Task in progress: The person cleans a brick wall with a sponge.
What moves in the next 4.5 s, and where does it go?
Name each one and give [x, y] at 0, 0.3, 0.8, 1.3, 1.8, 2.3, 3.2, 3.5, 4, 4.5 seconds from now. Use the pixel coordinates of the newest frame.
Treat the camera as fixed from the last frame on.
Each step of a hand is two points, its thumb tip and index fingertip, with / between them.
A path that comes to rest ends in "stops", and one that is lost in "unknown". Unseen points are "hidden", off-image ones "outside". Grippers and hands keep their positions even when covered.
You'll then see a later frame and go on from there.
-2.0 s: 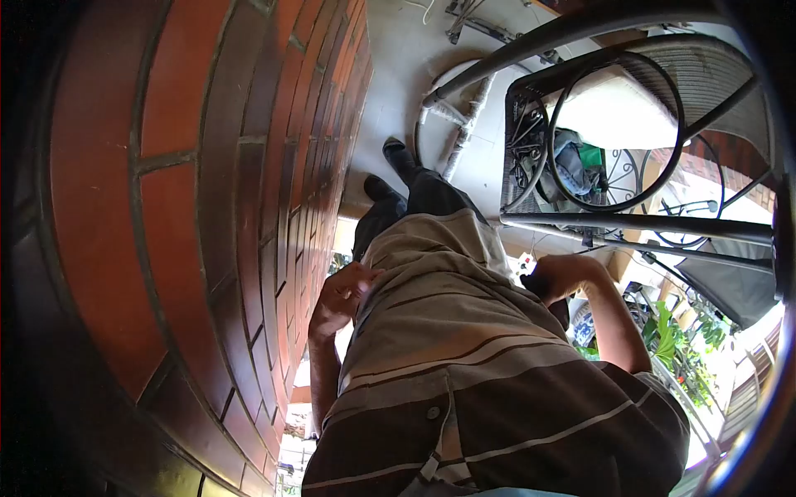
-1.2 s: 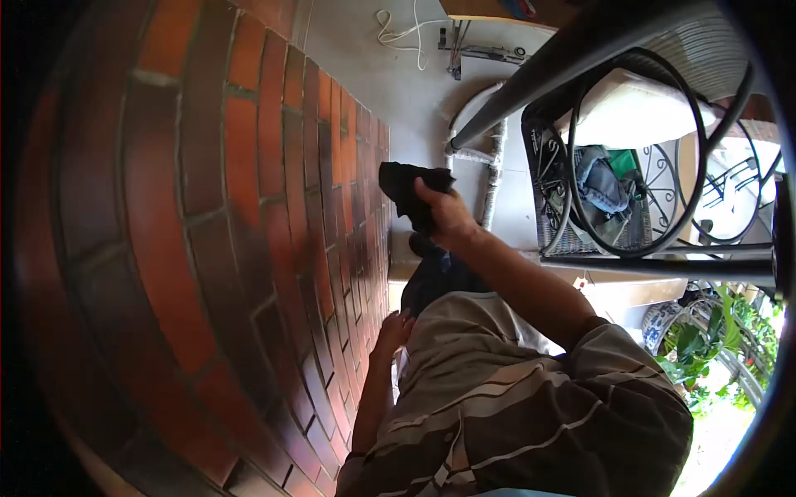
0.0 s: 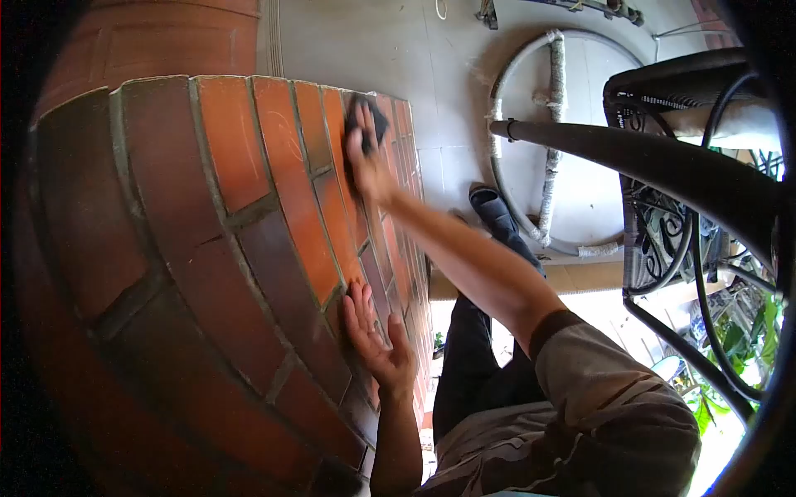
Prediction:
dark gray cleaning cloth: [366, 121] [375, 208] [393, 193] [391, 192] [400, 189] [403, 172] [398, 118] [378, 128] [382, 141] [404, 177]
left hand: [393, 316]/[343, 296] [396, 311]/[352, 294] [395, 309]/[356, 291] [394, 297]/[353, 280] [395, 297]/[355, 278] [400, 295]/[357, 279] [402, 289]/[363, 274] [402, 283]/[368, 265] stops
right hand: [352, 134]/[364, 111] [367, 240]/[375, 195] [382, 202]/[390, 179] [381, 209]/[388, 181] [385, 197]/[395, 173] [393, 174]/[402, 159] [392, 114]/[396, 107] [367, 163]/[368, 126] [370, 169]/[375, 134] [395, 180]/[400, 169]

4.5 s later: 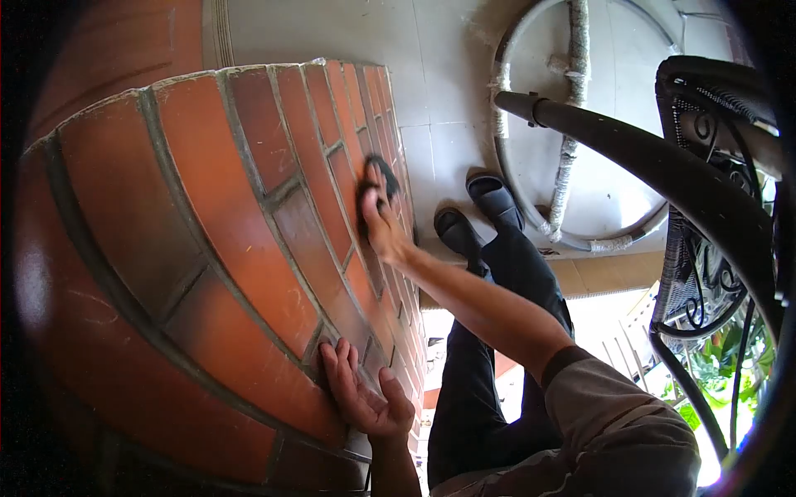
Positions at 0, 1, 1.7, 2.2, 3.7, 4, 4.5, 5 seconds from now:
dark gray cleaning cloth: [379, 183] [385, 136] [360, 143] [383, 198] [342, 53] [395, 189] [205, 190] [110, 197]
left hand: [381, 372]/[331, 357] [387, 374]/[328, 357] [386, 374]/[327, 357] [387, 372]/[327, 349] [391, 372]/[332, 349] [393, 372]/[332, 345] [392, 372]/[332, 350] [352, 415]/[261, 388]
right hand: [365, 192]/[374, 168] [375, 133]/[381, 121] [353, 176]/[357, 133] [374, 220]/[377, 186] [323, 60]/[328, 39] [383, 189]/[390, 180] [238, 294]/[193, 210] [158, 343]/[90, 218]

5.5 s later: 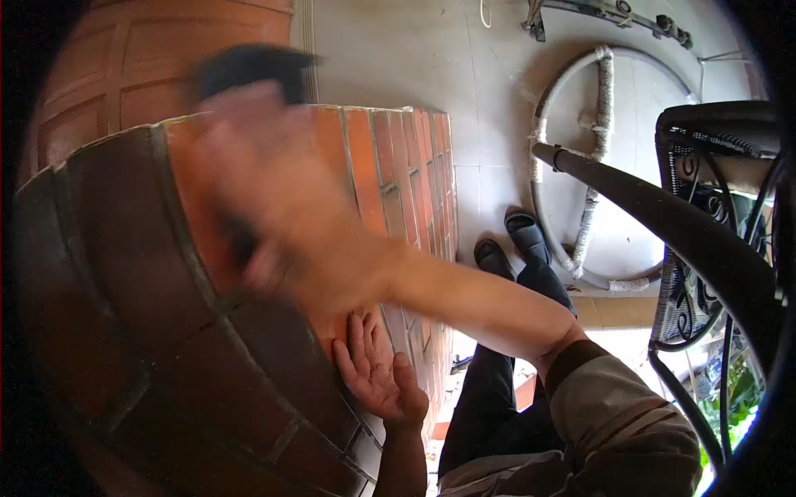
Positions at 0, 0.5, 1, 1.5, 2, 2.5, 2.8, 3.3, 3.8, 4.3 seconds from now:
dark gray cleaning cloth: [249, 106] [425, 153] [442, 148] [418, 195] [400, 161] [101, 174] [348, 142] [91, 286] [61, 359] hidden
left hand: [398, 357]/[331, 338] [401, 355]/[338, 333] [395, 350]/[330, 320] [360, 426]/[313, 427] [369, 399]/[313, 370] [379, 406]/[325, 373] [377, 402]/[326, 369] [377, 470]/[373, 450] [369, 472]/[362, 456] [374, 466]/[360, 457]
right hand: [251, 263]/[207, 147] [414, 170]/[423, 154] [426, 138]/[427, 141] [401, 218]/[413, 184] [383, 190]/[390, 157] [156, 320]/[80, 210] [333, 187]/[335, 124] [149, 395]/[77, 266] unknown

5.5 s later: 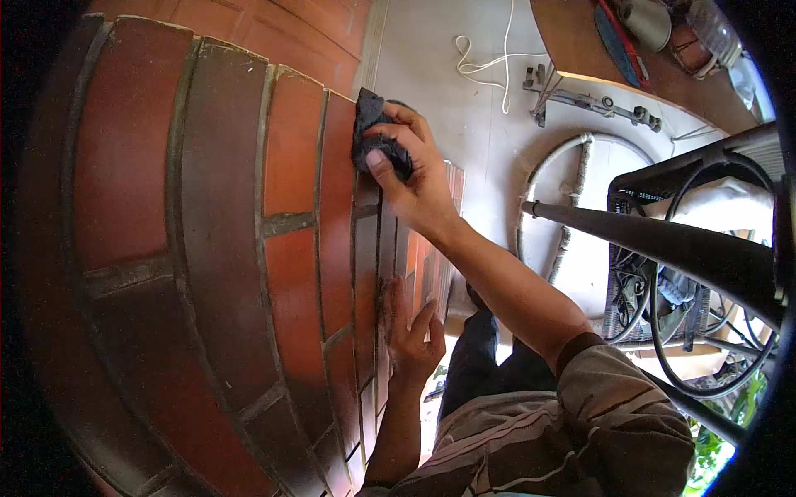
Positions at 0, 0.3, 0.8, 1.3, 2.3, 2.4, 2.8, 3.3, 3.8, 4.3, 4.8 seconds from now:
dark gray cleaning cloth: [379, 139] [383, 120] [380, 125] [370, 214] [243, 184] [227, 332] [204, 356] [329, 248] [430, 267] [428, 246] [425, 231]
left hand: [431, 313]/[432, 301] [431, 315]/[434, 303] [434, 315]/[434, 304] [435, 315]/[434, 302] [434, 323]/[434, 309] [433, 324]/[434, 311] [439, 328]/[432, 302] [430, 325]/[429, 308] [429, 321]/[434, 310] [433, 327]/[436, 316] [439, 327]/[441, 318]
right hand: [368, 159]/[373, 133] [377, 132]/[383, 110] [377, 139]/[381, 123] [375, 238]/[366, 216] [254, 233]/[242, 214] [250, 337]/[227, 343] [239, 381]/[203, 389] [352, 276]/[329, 269] [428, 288]/[429, 261] [430, 267]/[429, 238] [432, 256]/[428, 223]

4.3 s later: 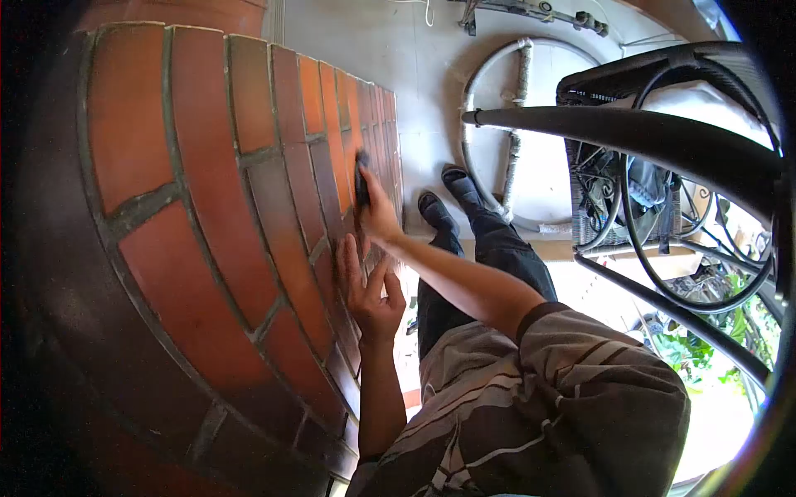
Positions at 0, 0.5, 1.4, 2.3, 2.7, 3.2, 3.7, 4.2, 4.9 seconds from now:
dark gray cleaning cloth: [362, 176] [354, 160] [369, 182] [365, 106] [352, 162] [268, 128] [371, 187] [380, 243] [439, 239]
left hand: [385, 268]/[386, 255] [393, 266]/[393, 255] [395, 268]/[359, 255] [388, 272]/[369, 253] [390, 274]/[371, 254] [392, 272]/[367, 254] [392, 272]/[367, 254] [397, 296]/[372, 276] [420, 289]/[409, 276]
right hand: [370, 199]/[361, 166] [368, 186]/[355, 150] [373, 197]/[366, 165] [362, 110]/[359, 90] [361, 197]/[348, 161] [304, 179]/[259, 140] [375, 209]/[371, 181] [382, 248]/[377, 231] [448, 243]/[438, 232]

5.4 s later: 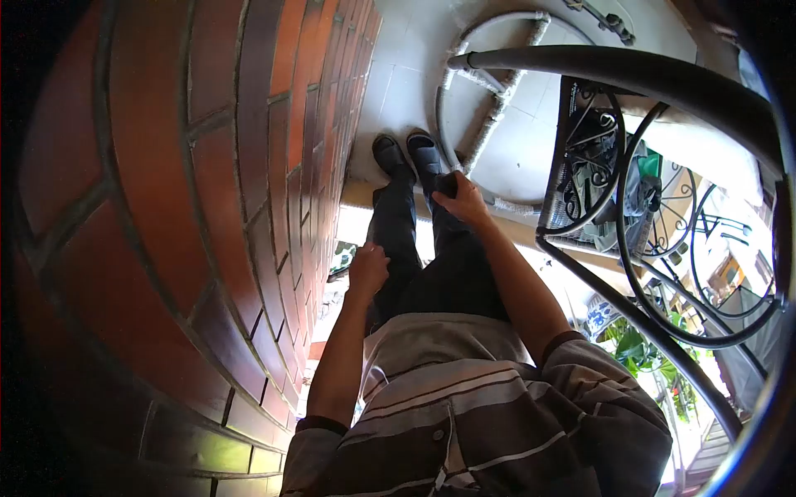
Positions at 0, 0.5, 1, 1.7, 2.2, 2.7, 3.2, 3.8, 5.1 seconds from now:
dark gray cleaning cloth: [446, 185] [445, 212] [442, 239] [417, 181] [373, 101] [427, 196] [362, 187] [318, 220] [338, 87]
left hand: [387, 258]/[380, 257] [376, 261]/[372, 256] [291, 296]/[292, 292] [290, 299]/[293, 291] [383, 255]/[363, 245] [385, 223]/[378, 211] [373, 193]/[365, 189] [375, 196]/[365, 189] [374, 197]/[366, 196]
right hand: [434, 196]/[449, 182] [461, 227]/[461, 199] [455, 257]/[436, 237] [412, 201]/[414, 179] [370, 116]/[364, 101] [422, 197]/[423, 182] [360, 198]/[363, 188] [316, 233]/[311, 219] [332, 106]/[335, 69]

